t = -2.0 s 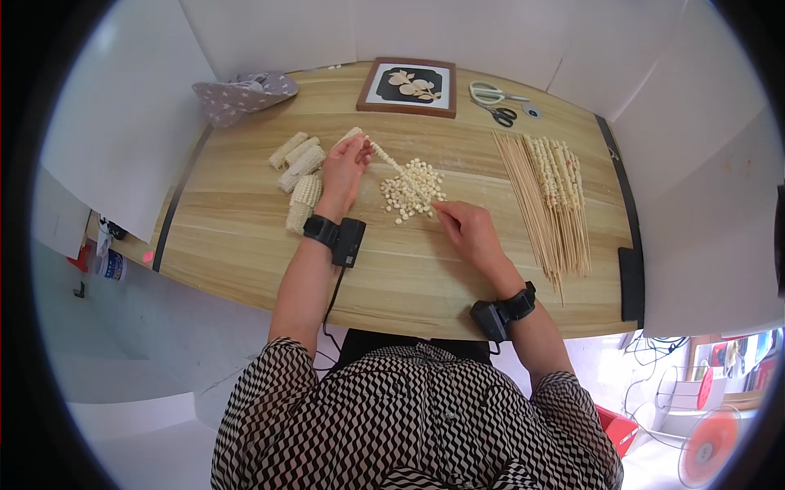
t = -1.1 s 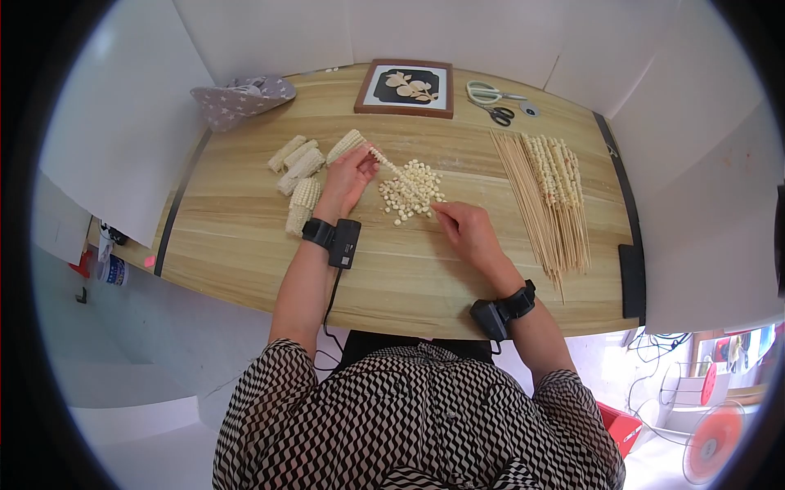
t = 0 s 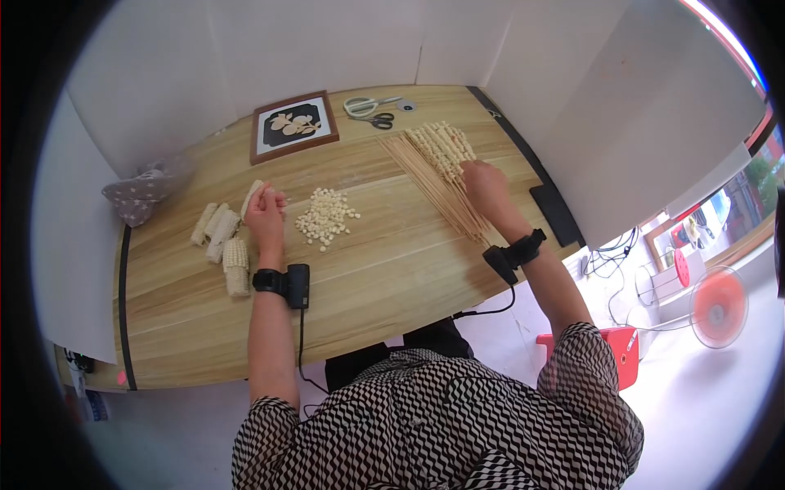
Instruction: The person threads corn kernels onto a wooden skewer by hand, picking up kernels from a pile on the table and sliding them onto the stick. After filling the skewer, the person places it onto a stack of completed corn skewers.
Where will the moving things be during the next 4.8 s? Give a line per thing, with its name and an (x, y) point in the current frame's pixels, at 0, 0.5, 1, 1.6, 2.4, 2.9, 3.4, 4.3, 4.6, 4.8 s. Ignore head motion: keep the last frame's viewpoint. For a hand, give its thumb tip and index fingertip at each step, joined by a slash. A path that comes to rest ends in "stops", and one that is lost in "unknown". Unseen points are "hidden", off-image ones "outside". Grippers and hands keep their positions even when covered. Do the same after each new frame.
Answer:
thin wooden skewer: hidden hidden hidden (388, 163) (338, 163) (351, 160) (347, 164) (328, 186) (331, 181) (317, 191)
left hand: (269, 189)/(271, 182) (270, 192)/(273, 187) (267, 191)/(271, 186) (331, 211)/(326, 188) (357, 247)/(349, 211) (346, 218)/(337, 185) (305, 204)/(307, 186) (301, 198)/(302, 192) (292, 192)/(296, 191) (283, 187)/(285, 184)
right hand: (469, 176)/(467, 173) (462, 187)/(461, 185) (440, 202)/(440, 202) (404, 195)/(410, 197) (367, 197)/(373, 198) (375, 191)/(380, 192) (370, 197)/(372, 195) (367, 215)/(362, 210) (364, 215)/(355, 204) (359, 222)/(345, 210)

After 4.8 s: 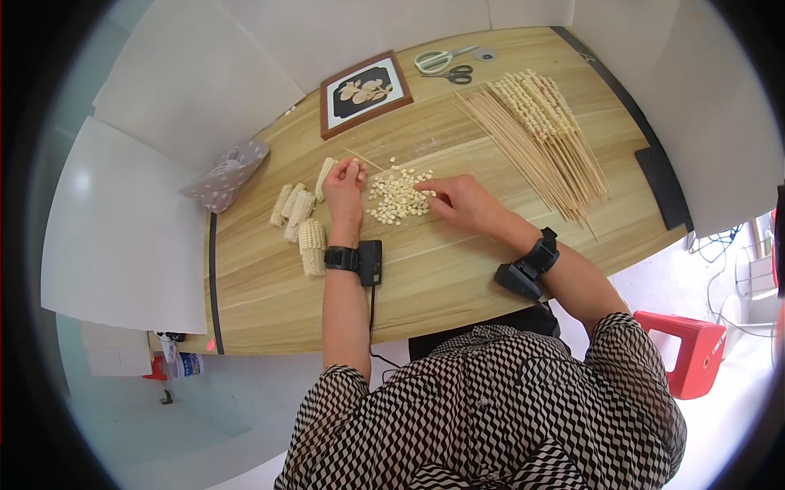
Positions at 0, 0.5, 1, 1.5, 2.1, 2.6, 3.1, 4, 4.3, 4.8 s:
thin wooden skewer: (386, 171) (387, 181) (389, 181) (397, 166) (403, 145) (409, 144) (390, 167) (385, 181) (387, 179) (394, 161)
left hand: (354, 163)/(356, 158) (343, 162)/(343, 159) (344, 162)/(342, 158) (375, 160)/(377, 153) (423, 173)/(429, 167) (392, 164)/(391, 158) (356, 160)/(357, 157) (341, 164)/(339, 159) (346, 161)/(345, 157) (381, 158)/(382, 154)
right hand: (435, 201)/(419, 188) (435, 206)/(421, 196) (435, 206)/(419, 195) (436, 196)/(427, 188) (443, 176)/(446, 177) (446, 175)/(448, 176) (435, 192)/(434, 188) (432, 202)/(430, 199) (432, 201)/(430, 198) (434, 188)/(432, 186)

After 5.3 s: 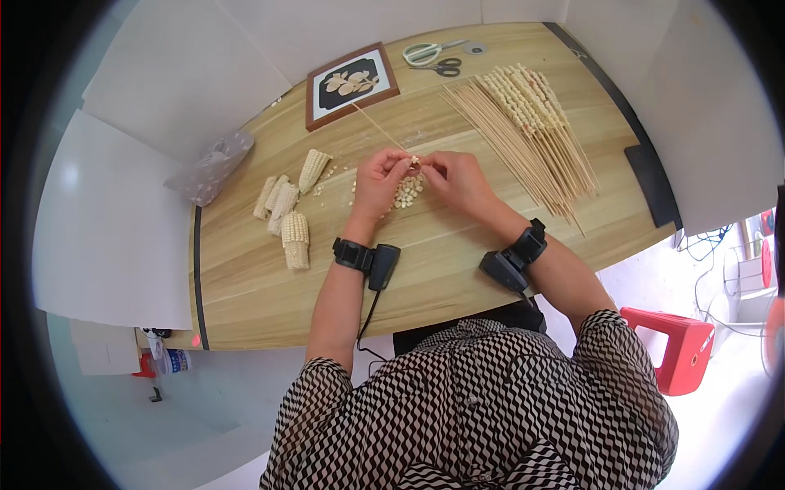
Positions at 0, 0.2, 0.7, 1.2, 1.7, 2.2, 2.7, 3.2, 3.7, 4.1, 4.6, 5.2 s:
thin wooden skewer: (388, 136) (387, 136) (386, 139) (376, 158) (366, 173) (368, 171) (368, 173) (371, 171) (381, 144) (384, 141) (384, 144) (384, 148)
left hand: (404, 158)/(408, 155) (394, 157)/(396, 151) (355, 172)/(357, 164) (342, 158)/(342, 154) (323, 156)/(321, 150) (324, 156)/(322, 151) (324, 156)/(324, 151) (331, 155)/(330, 151) (389, 160)/(392, 153) (375, 157)/(377, 150) (362, 173)/(365, 167) (368, 177)/(369, 171)
right hand: (425, 169)/(424, 166) (426, 169)/(424, 166) (426, 171)/(425, 170) (419, 183)/(418, 180) (413, 195)/(412, 192) (416, 194)/(411, 189) (416, 195)/(413, 191) (417, 192)/(414, 189) (422, 174)/(421, 172) (424, 171)/(422, 166) (426, 174)/(424, 172) (424, 177)/(423, 174)

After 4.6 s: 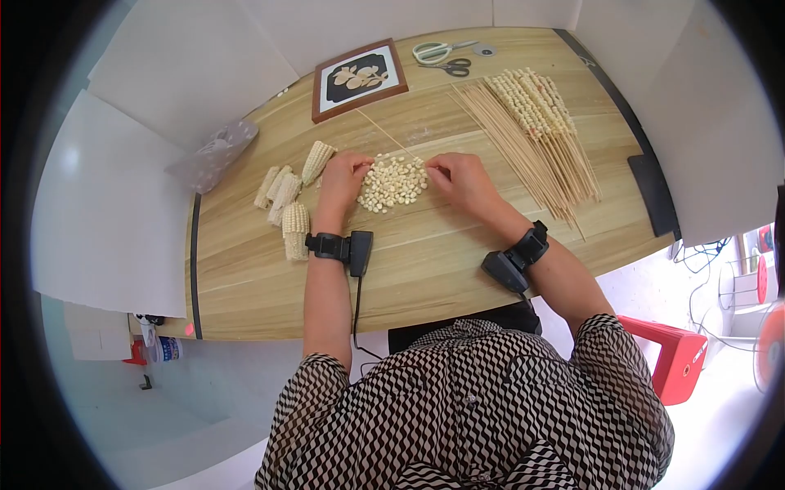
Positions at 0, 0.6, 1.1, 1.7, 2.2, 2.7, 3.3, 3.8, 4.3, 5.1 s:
thin wooden skewer: (391, 138) (391, 142) (389, 143) (388, 145) (372, 168) (373, 169) (385, 147) (394, 135) (406, 136) (406, 140)
left hand: (367, 167)/(369, 161) (372, 171)/(373, 165) (359, 159)/(357, 159) (365, 167)/(363, 160) (334, 149)/(333, 144) (333, 149)/(331, 144) (377, 148)/(378, 141) (410, 157)/(414, 149) (358, 159)/(358, 152) (376, 162)/(374, 158)
right hand: (432, 170)/(430, 169) (429, 173)/(428, 170) (428, 173)/(427, 171) (427, 175)/(426, 173) (418, 191)/(416, 188) (421, 191)/(418, 189) (426, 176)/(425, 175) (435, 165)/(432, 163) (440, 165)/(438, 164) (438, 167)/(438, 166)

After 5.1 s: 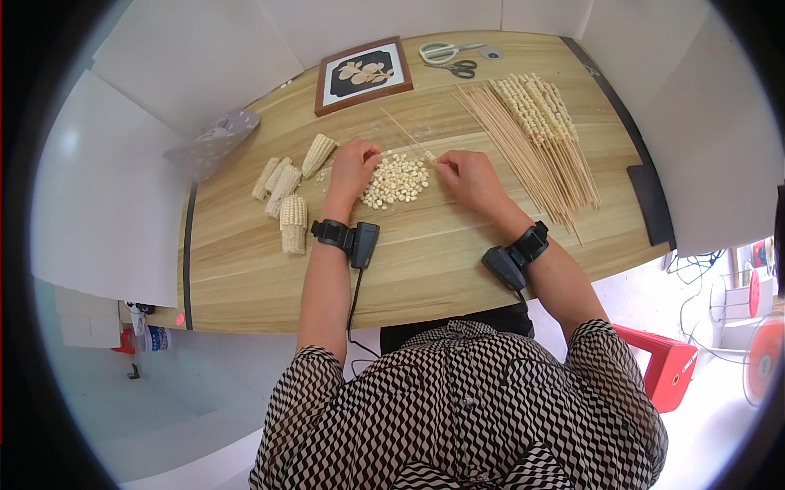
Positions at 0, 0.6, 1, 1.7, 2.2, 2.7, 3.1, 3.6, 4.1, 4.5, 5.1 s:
thin wooden skewer: (411, 137) (378, 163) (375, 162) (376, 163) (379, 161) (393, 135) (396, 132) (395, 132) (396, 129) (397, 129) (385, 146)
left hand: (378, 158)/(377, 154) (338, 141)/(338, 137) (335, 142)/(334, 137) (333, 142)/(331, 138) (342, 142)/(341, 137) (399, 150)/(401, 142) (401, 148)/(391, 129) (408, 150)/(395, 126) (338, 150)/(338, 143) (383, 154)/(383, 147) (356, 139)/(357, 136)
right hand: (442, 166)/(441, 165) (424, 187)/(421, 182) (424, 185)/(423, 183) (424, 186)/(421, 183) (424, 185)/(423, 183) (433, 169)/(432, 166) (434, 168)/(432, 161) (433, 168)/(430, 164) (434, 166)/(433, 163) (435, 165)/(433, 162) (427, 175)/(426, 171)

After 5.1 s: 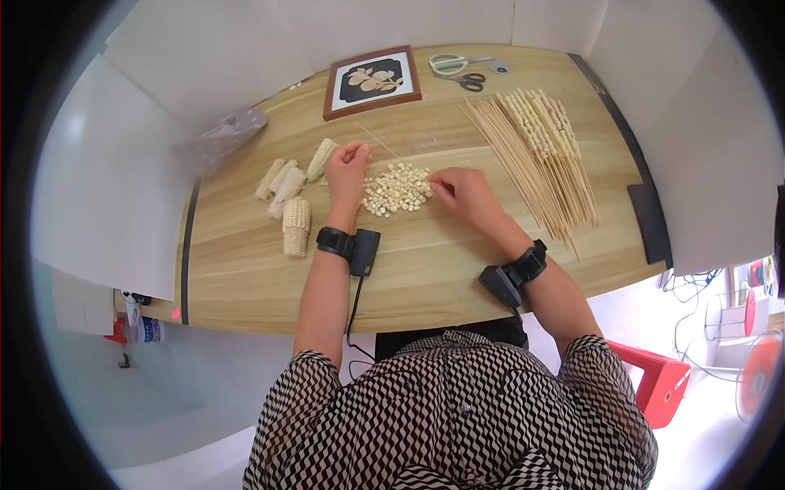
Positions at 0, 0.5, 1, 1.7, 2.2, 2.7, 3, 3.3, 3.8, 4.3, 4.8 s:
thin wooden skewer: (394, 154) (381, 170) (382, 170) (397, 149) (409, 142) (413, 138) (412, 139) (409, 143) (383, 170) stops
left hand: (365, 146)/(365, 143) (342, 147)/(341, 143) (340, 147)/(339, 141) (389, 153)/(391, 146) (418, 162)/(421, 155) (384, 165)/(384, 158) (388, 169)/(388, 163) (373, 151)/(373, 148) (341, 147)/(340, 144) unknown
right hand: (434, 185)/(433, 182) (427, 196)/(425, 194) (426, 198)/(424, 193) (436, 184)/(434, 182) (444, 176)/(442, 172) (446, 174)/(444, 171) (446, 175)/(444, 172) (442, 177)/(441, 174) (427, 195)/(424, 193) stops

